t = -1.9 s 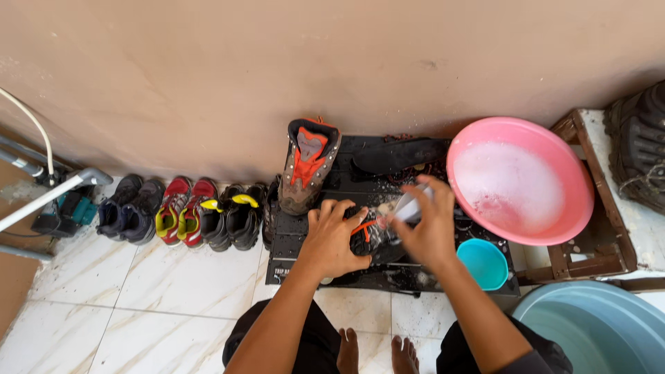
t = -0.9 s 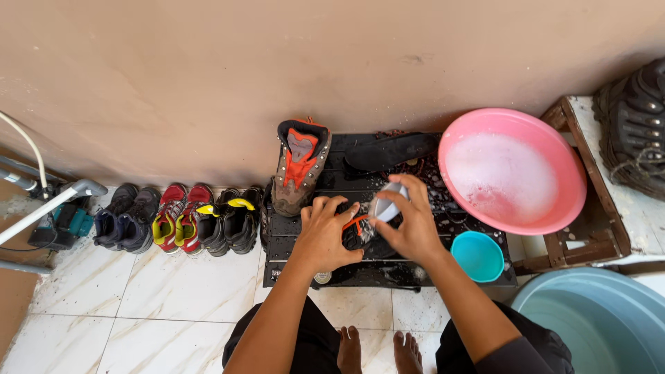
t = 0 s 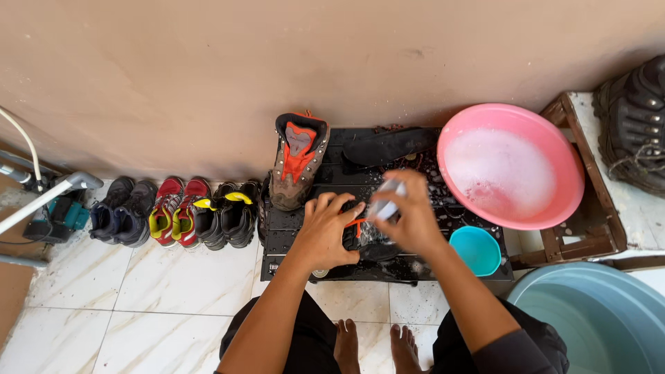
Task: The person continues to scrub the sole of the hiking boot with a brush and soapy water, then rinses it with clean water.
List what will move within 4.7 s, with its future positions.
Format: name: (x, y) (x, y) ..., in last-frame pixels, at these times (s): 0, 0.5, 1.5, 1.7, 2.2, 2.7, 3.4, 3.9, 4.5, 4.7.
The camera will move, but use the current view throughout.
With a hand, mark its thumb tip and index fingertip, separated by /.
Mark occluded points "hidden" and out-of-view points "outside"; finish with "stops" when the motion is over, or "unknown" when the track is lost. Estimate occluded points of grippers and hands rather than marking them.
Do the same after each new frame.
white scrub brush: (387, 201) (389, 200) (396, 198) (372, 230) (383, 202) (394, 198) (387, 201) (380, 211) (395, 194) (383, 209)
left hand: (353, 254)/(362, 208) (355, 255)/(359, 211) (354, 258)/(359, 205) (354, 259)/(350, 199) stops
right hand: (376, 216)/(374, 202) (373, 221)/(371, 209) (381, 218)/(384, 181) (361, 263)/(361, 206) (370, 222)/(382, 179) (379, 215)/(395, 169) (374, 215)/(386, 176) (370, 227)/(380, 186) (379, 212)/(397, 170) (371, 226)/(383, 182)

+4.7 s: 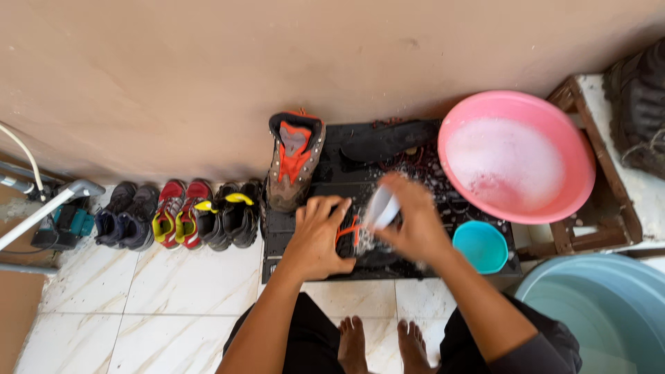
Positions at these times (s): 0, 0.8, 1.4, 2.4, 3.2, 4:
white scrub brush: (382, 208) (397, 195) (382, 220) (390, 203) (380, 228) (384, 206)
left hand: (349, 264)/(349, 204) (359, 264)/(359, 204) (360, 267)/(363, 200) (362, 266)/(362, 196) (365, 269)/(363, 194) (362, 264)/(357, 192)
right hand: (371, 226)/(381, 181) (381, 214)/(396, 167) (362, 244)/(374, 185) (375, 223)/(386, 172) (367, 257)/(366, 199) (379, 229)/(381, 183)

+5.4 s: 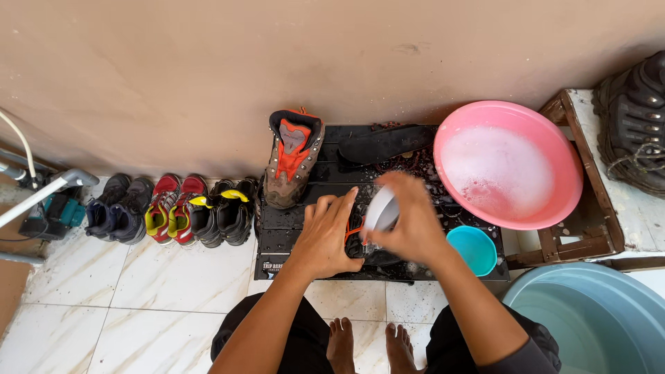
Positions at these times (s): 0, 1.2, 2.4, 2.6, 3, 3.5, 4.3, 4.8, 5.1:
white scrub brush: (382, 211) (388, 203) (402, 190) (404, 186) (383, 201) (389, 204) (402, 187) (403, 232) (401, 232)
hiking boot with black and orange sole: (366, 232) (368, 232) (372, 225) (373, 224) (370, 227) (366, 222) (364, 218) (366, 218) (365, 229)
left hand: (358, 263)/(356, 190) (361, 264)/(360, 191) (377, 258)/(349, 188) (378, 260)/(349, 187) (378, 259)/(350, 189) (376, 253)/(342, 187) (374, 246)/(338, 185) (380, 236)/(337, 192) (362, 260)/(337, 195)
right hand: (365, 231)/(376, 181) (372, 222)/(382, 174) (383, 205)/(401, 170) (385, 197)/(403, 166) (369, 214)/(379, 183) (375, 219)/(379, 186) (382, 205)/(394, 178) (386, 247)/(405, 203) (389, 256)/(391, 194)

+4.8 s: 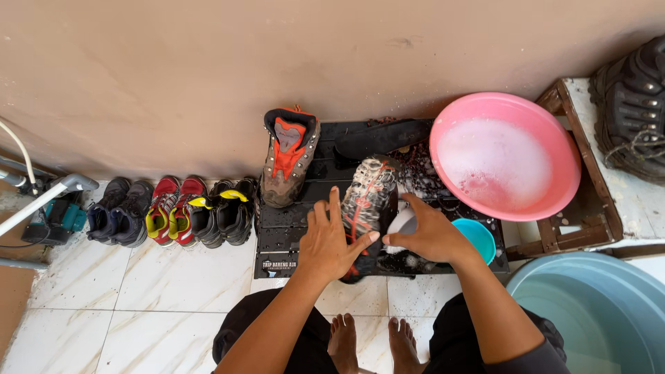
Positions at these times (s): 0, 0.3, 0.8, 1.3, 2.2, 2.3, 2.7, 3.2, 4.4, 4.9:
white scrub brush: (401, 228) (399, 228) (396, 216) (407, 205) (408, 202) (390, 210) (393, 200) (496, 191) (399, 210) (387, 213)
left hand: (378, 232)/(334, 190) (361, 257)/(334, 193) (357, 249)/(334, 188) (369, 248)/(356, 187) (371, 245)/(365, 180) (369, 248)/(363, 182) (368, 248)/(362, 184) (371, 249)/(361, 181) (370, 255)/(350, 186) (370, 259)/(355, 187)
right hand: (385, 243)/(402, 198) (388, 252)/(388, 190) (387, 242)/(382, 184) (384, 223)/(419, 182) (388, 202)/(424, 178) (368, 220)/(402, 188) (373, 212)/(400, 181) (476, 197)/(504, 186) (396, 207)/(404, 190) (371, 224)/(400, 191)

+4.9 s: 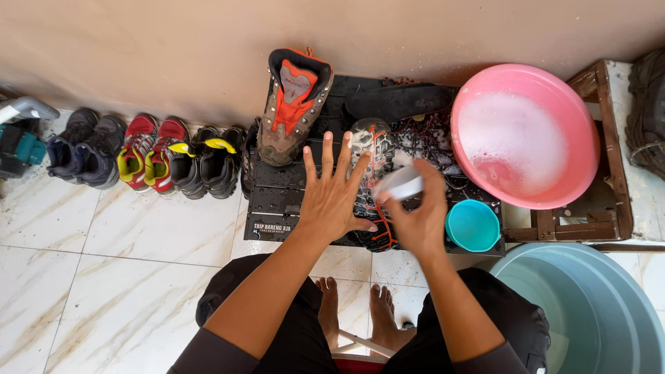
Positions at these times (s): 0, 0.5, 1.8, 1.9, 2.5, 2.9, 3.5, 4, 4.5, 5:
white scrub brush: (400, 185) (398, 184) (405, 178) (427, 164) (396, 187) (415, 168) (394, 179) (402, 175) (413, 166) (421, 159)
right hand: (381, 194)/(417, 162) (378, 190)/(411, 163) (390, 186)/(413, 172) (407, 175)/(436, 162) (383, 197)/(408, 185) (393, 179)/(421, 175) (375, 187)/(398, 178) (382, 180)/(407, 167) (394, 170)/(421, 152) (401, 167)/(429, 153)

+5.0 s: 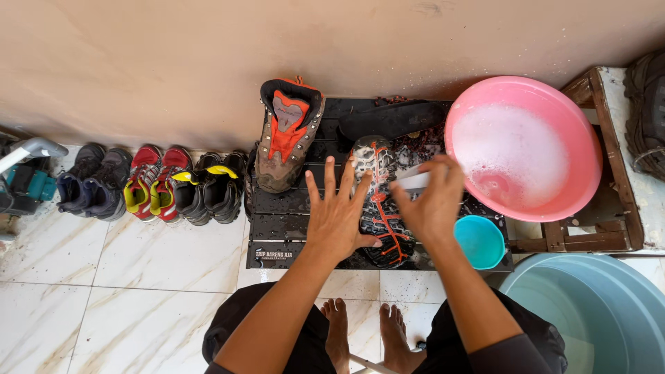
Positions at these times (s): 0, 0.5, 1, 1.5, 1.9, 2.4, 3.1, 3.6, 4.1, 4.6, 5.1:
white scrub brush: (415, 179) (385, 204) (389, 205) (395, 203) (399, 199) (390, 209) (397, 199) (392, 208) (392, 205) (400, 195) (406, 191)
right hand: (396, 187)/(422, 173) (372, 220)/(388, 183) (378, 225)/(385, 193) (385, 221)/(394, 186) (389, 213)/(396, 181) (374, 230)/(382, 179) (378, 212)/(392, 175) (375, 228)/(383, 191) (374, 223)/(387, 189) (382, 210)/(402, 180) (389, 204)/(409, 177)

